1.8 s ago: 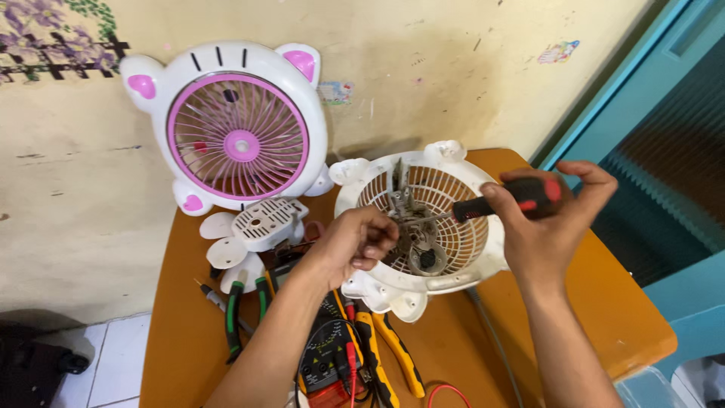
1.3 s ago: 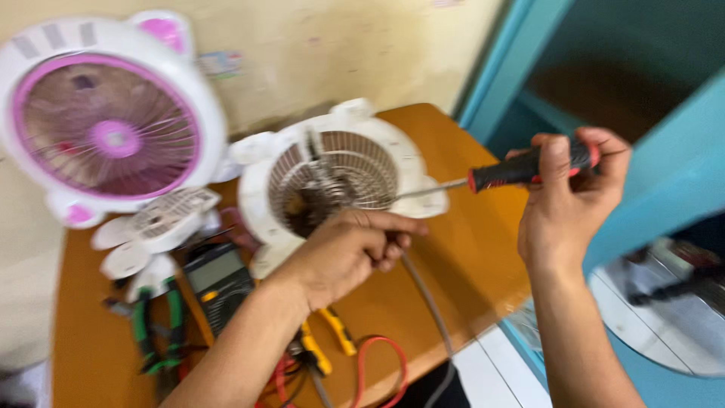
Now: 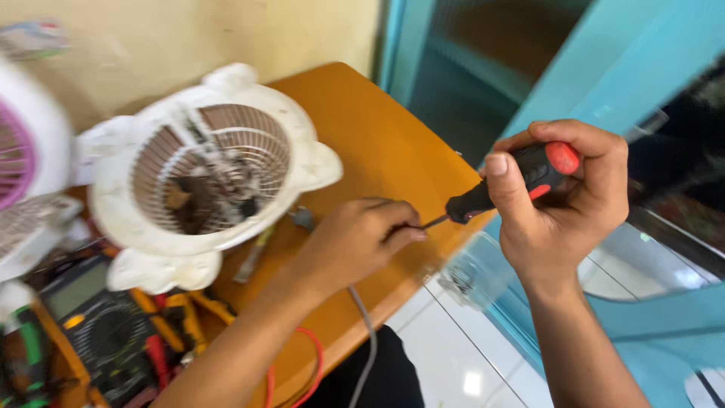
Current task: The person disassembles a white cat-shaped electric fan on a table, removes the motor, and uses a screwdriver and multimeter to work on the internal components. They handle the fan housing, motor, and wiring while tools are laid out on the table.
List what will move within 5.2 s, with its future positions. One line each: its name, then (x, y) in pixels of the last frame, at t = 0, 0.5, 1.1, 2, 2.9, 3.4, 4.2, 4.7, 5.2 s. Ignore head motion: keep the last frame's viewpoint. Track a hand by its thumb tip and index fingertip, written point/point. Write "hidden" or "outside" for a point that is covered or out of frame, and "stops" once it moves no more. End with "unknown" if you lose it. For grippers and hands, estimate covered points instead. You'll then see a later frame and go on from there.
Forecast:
black and red screwdriver: (476, 201) (193, 164) (160, 225) (145, 234) (127, 236) (118, 223) (133, 198) (122, 192) (150, 187)
white rear fan housing: (210, 176) (216, 172) (231, 177) (235, 175) (236, 167) (229, 156) (210, 146) (198, 144) (210, 145)
brown fan motor: (193, 202) (197, 189) (204, 185) (206, 183) (210, 180) (207, 178) (193, 171) (185, 173) (199, 172)
left hand: (423, 235)/(414, 225) (197, 233)/(179, 204) (203, 271)/(174, 200) (210, 271)/(193, 211) (214, 264)/(204, 211) (233, 254)/(212, 194) (230, 250)/(218, 167) (219, 214)/(195, 155) (216, 208)/(225, 170)
right hand: (495, 157)/(544, 138) (178, 79)/(205, 34) (171, 240)/(183, 202) (153, 257)/(153, 217) (143, 270)/(122, 223) (119, 239)/(98, 206) (138, 213)/(123, 178) (120, 204)/(110, 171) (147, 203)/(137, 162)

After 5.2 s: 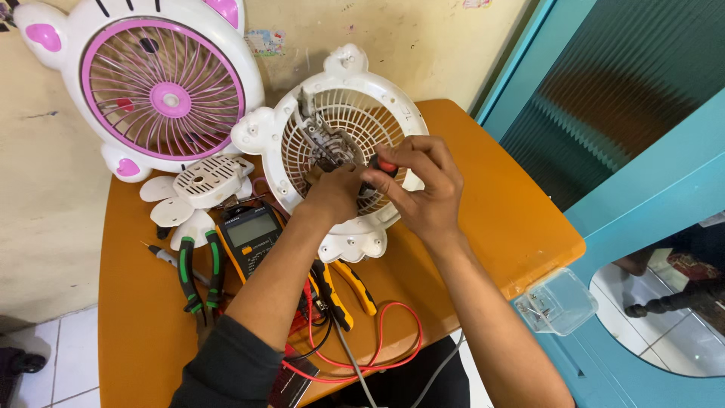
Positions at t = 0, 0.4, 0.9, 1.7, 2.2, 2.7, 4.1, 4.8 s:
black and red screwdriver: (379, 169) (378, 176) (374, 169) (372, 180) (361, 181) (365, 171) stops
left hand: (355, 201)/(368, 173) (363, 204)/(363, 184) (369, 200)/(368, 170) (375, 193)/(377, 174) (367, 189)/(367, 181) (368, 202)/(367, 177) stops
right hand: (368, 179)/(383, 150) (368, 184)/(381, 158) (368, 182)/(374, 156) (363, 192)/(370, 160) (357, 191)/(352, 163) (364, 186)/(360, 157) (369, 180)/(361, 156) (372, 181)/(370, 150)

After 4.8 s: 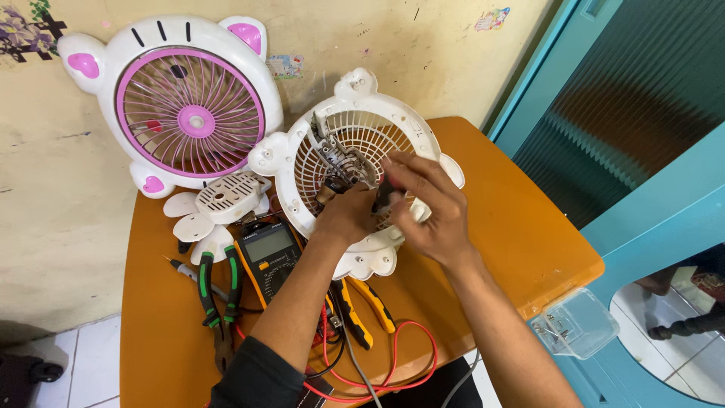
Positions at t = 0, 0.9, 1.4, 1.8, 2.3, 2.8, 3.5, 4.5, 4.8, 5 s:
black and red screwdriver: (385, 193) (415, 187) (449, 182) (475, 191) (466, 244) (453, 257) stops
left hand: (382, 217)/(379, 199) (371, 211)/(375, 195) (371, 217)/(380, 208) (369, 217)/(382, 209) (381, 214)/(381, 213) (377, 200)/(380, 197) (385, 204)/(384, 186) (385, 207)/(379, 171) stops
right hand: (391, 199)/(390, 170) (420, 180)/(439, 158) (479, 155)/(504, 136) (517, 155)/(522, 143) (449, 192)/(443, 194) (435, 210)/(433, 205) stops

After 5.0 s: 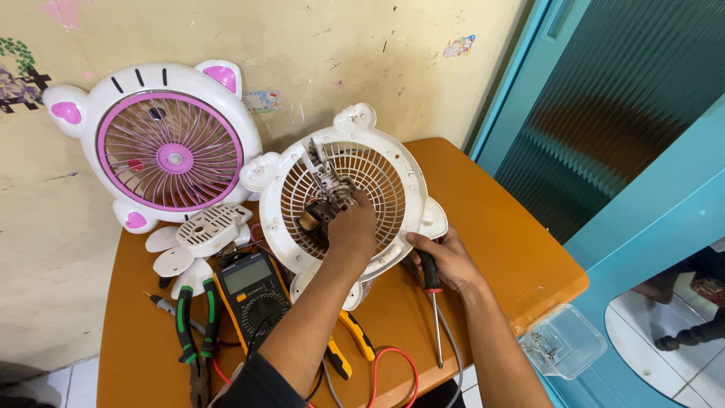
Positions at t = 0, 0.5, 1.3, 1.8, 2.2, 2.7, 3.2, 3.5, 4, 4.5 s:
black and red screwdriver: (432, 281) (430, 280) (430, 281) (430, 279) (430, 277) (561, 312) (637, 363) (603, 343) (436, 246) (444, 269)
left hand: (363, 231)/(352, 196) (361, 229)/(354, 199) (400, 208)/(398, 195) (408, 211)/(415, 216) (417, 213)/(420, 226) (560, 282)/(565, 277) (575, 345)/(581, 341) (551, 316)/(547, 310) (365, 204)/(362, 198) (361, 244)/(352, 220)
right hand: (408, 237)/(411, 229) (408, 238)/(410, 230) (409, 235)/(411, 229) (411, 228)/(409, 228) (421, 226)/(418, 225) (533, 261)/(532, 252) (583, 318)/(586, 312) (553, 297)/(553, 288) (428, 191)/(424, 194) (403, 238)/(430, 186)

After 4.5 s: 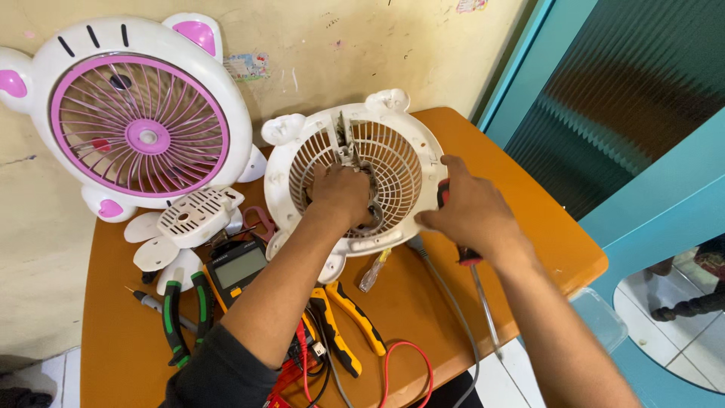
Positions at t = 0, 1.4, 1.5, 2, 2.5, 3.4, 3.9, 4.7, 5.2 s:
black and red screwdriver: (467, 252) (458, 287) (460, 286) (481, 251) (440, 266) (398, 229) (402, 223) (423, 189) (422, 191)
white rear fan housing: (355, 179) (358, 181) (357, 180) (354, 172) (356, 154) (311, 148) (340, 141) (351, 139) (356, 140)
small white knob: hidden hidden hidden hidden (394, 199) (364, 179) (385, 166) (395, 173) (397, 179)
left hand: (370, 226)/(359, 198) (372, 226)/(374, 191) (372, 226)/(376, 195) (365, 219)/(368, 201) (359, 153)/(378, 157) (285, 157)/(334, 140) (334, 251)/(337, 170) (326, 222)/(349, 196) (330, 224)/(356, 188)
right hand: (420, 219)/(449, 159) (426, 235)/(468, 173) (428, 234)/(466, 174) (448, 193)/(459, 168) (407, 211)/(403, 194) (364, 190)/(366, 174) (382, 175)/(385, 163) (399, 186)/(399, 174) (400, 193)/(402, 181)

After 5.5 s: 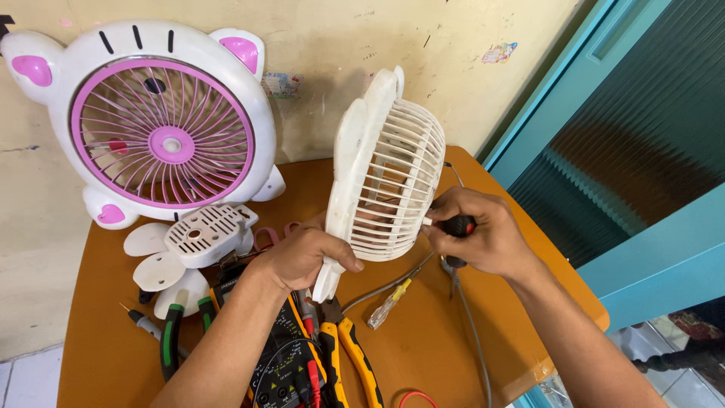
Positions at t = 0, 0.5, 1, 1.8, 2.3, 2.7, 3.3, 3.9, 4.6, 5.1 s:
black and red screwdriver: (455, 252) (465, 268) (460, 269) (478, 272) (495, 276) (511, 284) (572, 266) (407, 344) outside hidden
white rear fan housing: (387, 178) (390, 180) (384, 194) (401, 196) (412, 198) (433, 213) (439, 222) (437, 214) stops
small white knob: (427, 221) (433, 220) (437, 223) (457, 221) (472, 210) (515, 199) (597, 179) (340, 327) (75, 341) (94, 304)
left hand: (353, 261)/(383, 219) (358, 253)/(384, 217) (407, 237)/(416, 206) (403, 235)/(415, 224) (400, 244)/(407, 221) (397, 257)/(399, 238) (398, 264)/(403, 243) (313, 315)/(337, 309) (81, 352)/(78, 331) (92, 310)/(83, 305)
right hand: (431, 235)/(436, 222) (431, 234)/(436, 220) (435, 232)/(439, 218) (463, 225)/(450, 218) (483, 212)/(470, 209) (517, 209)/(501, 213) (627, 176)/(613, 176) (346, 341)/(345, 313) (252, 403)/(264, 390) (107, 325)/(120, 318)

